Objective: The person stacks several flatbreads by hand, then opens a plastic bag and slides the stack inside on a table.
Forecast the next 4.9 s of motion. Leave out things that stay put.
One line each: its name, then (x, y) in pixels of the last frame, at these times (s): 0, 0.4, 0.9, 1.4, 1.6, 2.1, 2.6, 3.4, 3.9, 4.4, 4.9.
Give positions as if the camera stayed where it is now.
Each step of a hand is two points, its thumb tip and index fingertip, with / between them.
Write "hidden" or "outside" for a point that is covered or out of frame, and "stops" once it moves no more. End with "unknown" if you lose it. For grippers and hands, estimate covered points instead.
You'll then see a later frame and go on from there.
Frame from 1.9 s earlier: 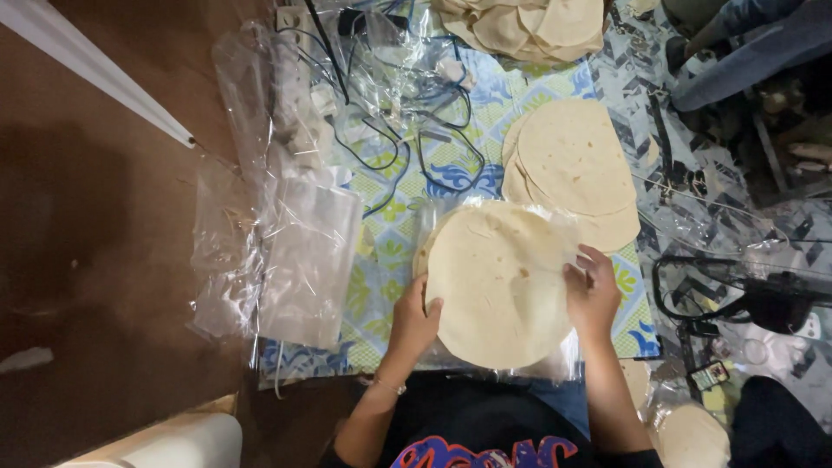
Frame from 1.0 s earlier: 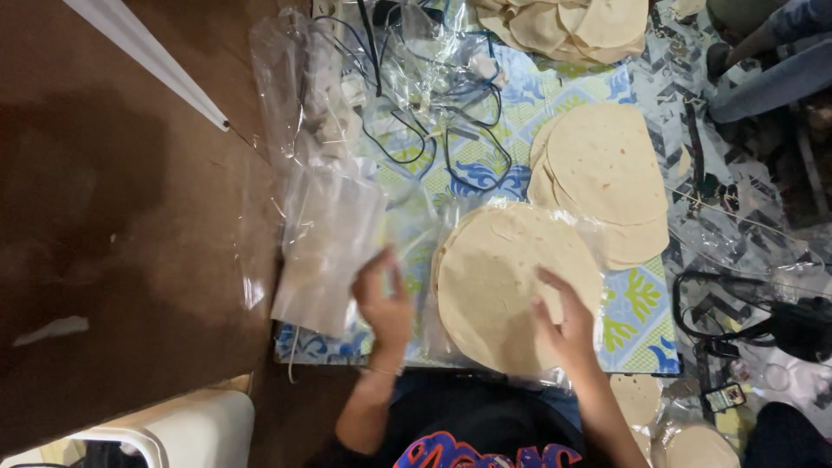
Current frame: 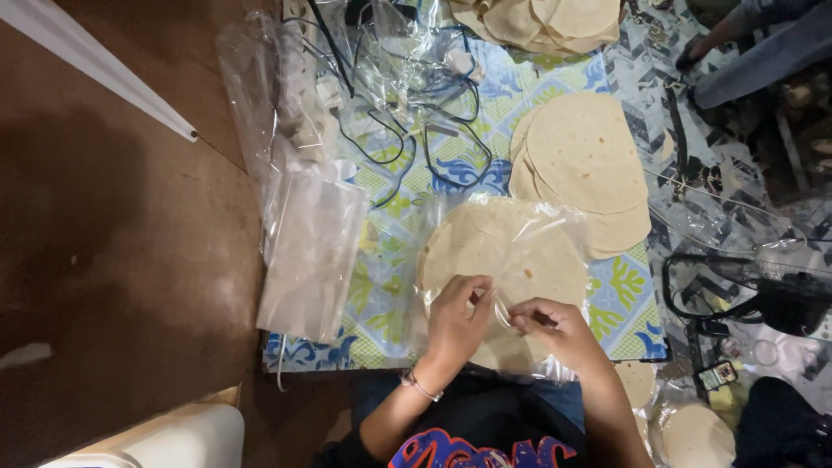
brown-spotted flatbread: hidden hidden hidden hidden hidden hidden hidden hidden (615, 162) (591, 204) (539, 298)
lightly speckled flatbread: (586, 153) (586, 153) (586, 153) (586, 153) (586, 153) (586, 153) (586, 153) (586, 153) (614, 144) (599, 178) (548, 294)
clear plastic sheet: (501, 266) (506, 274) (552, 280) (555, 271) (538, 263) (499, 279) (489, 255) stops
clear plastic sheet: (497, 266) (492, 274) (253, 234) stops
left hand: (490, 294)/(487, 279) (486, 301)/(486, 294) (224, 265)/(231, 265) (505, 323)/(492, 286) (481, 292)/(471, 286) (425, 295)/(418, 292) (411, 298)/(398, 283) (415, 231)/(405, 216) (417, 229)/(420, 219) (541, 257)/(540, 213) (524, 308)/(541, 299)
right hand: (516, 321)/(512, 312) (533, 312)/(546, 317) (628, 306)/(624, 316) (645, 337)/(636, 352) (636, 303)/(627, 315) (577, 306)/(575, 313) (590, 319)/(620, 321) (544, 188)/(555, 169) (656, 142)/(661, 149) unknown

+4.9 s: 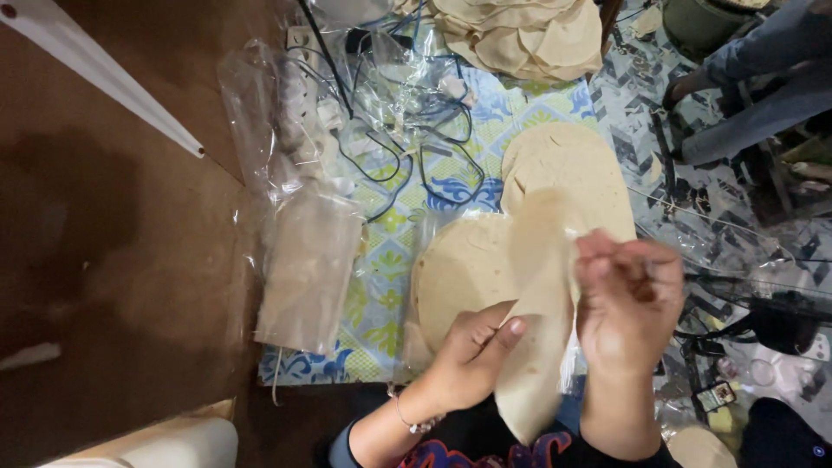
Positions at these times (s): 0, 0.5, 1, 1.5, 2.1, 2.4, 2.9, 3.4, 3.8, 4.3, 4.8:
brown-spotted flatbread: (537, 312) (483, 285) (511, 336) (520, 337) (520, 331) (482, 305) (321, 362) (403, 350) (482, 385) (511, 286) (499, 292)
lightly speckled flatbread: (542, 306) (490, 281) (518, 334) (529, 334) (557, 342) (622, 301) (743, 288) (583, 207) (580, 197) stops
left hand: (522, 322)/(538, 314) (495, 358)/(513, 363) (511, 343)/(516, 347) (535, 364)/(535, 363) (534, 345)/(522, 319) (440, 358)/(445, 312) (315, 390)/(339, 352) (354, 431)/(386, 406) (415, 382)/(430, 357) (456, 285)/(442, 269) (433, 307)/(423, 292)
right hand: (600, 271)/(622, 256) (512, 358)/(537, 321) (544, 346)/(546, 325) (539, 369)/(540, 325) (601, 328)/(595, 325) (745, 295)/(723, 272) (785, 211)/(779, 191) (584, 218)/(579, 216) (547, 416)/(514, 374) (557, 294)/(568, 280) (558, 311)/(570, 293)

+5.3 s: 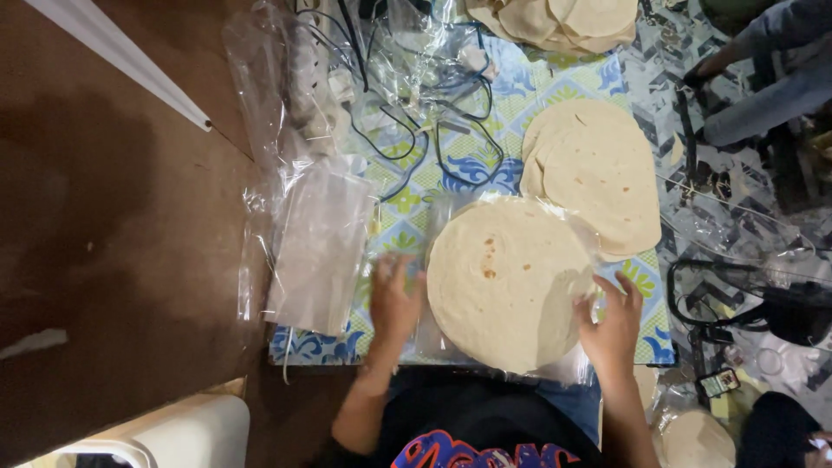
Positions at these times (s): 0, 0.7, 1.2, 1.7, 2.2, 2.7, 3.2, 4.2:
clear plastic sheet: (265, 250) (461, 217) (555, 269) (535, 277) (516, 262) (510, 280) stops
clear plastic sheet: hidden (449, 214) (331, 206) (256, 233) stops
left hand: (421, 277)/(406, 255) (487, 267)/(493, 251) (313, 229)/(314, 225) (320, 253)/(297, 232) (459, 280)/(451, 275) (427, 304)/(425, 302) (431, 302)/(415, 276) (397, 279)/(398, 275)
right hand: (580, 299)/(595, 281) (520, 282)/(517, 264) (596, 278)/(604, 274) (591, 294)/(586, 292) (582, 269)/(588, 266) (576, 324)/(606, 287) (594, 324)/(632, 299) (546, 199)/(565, 195)

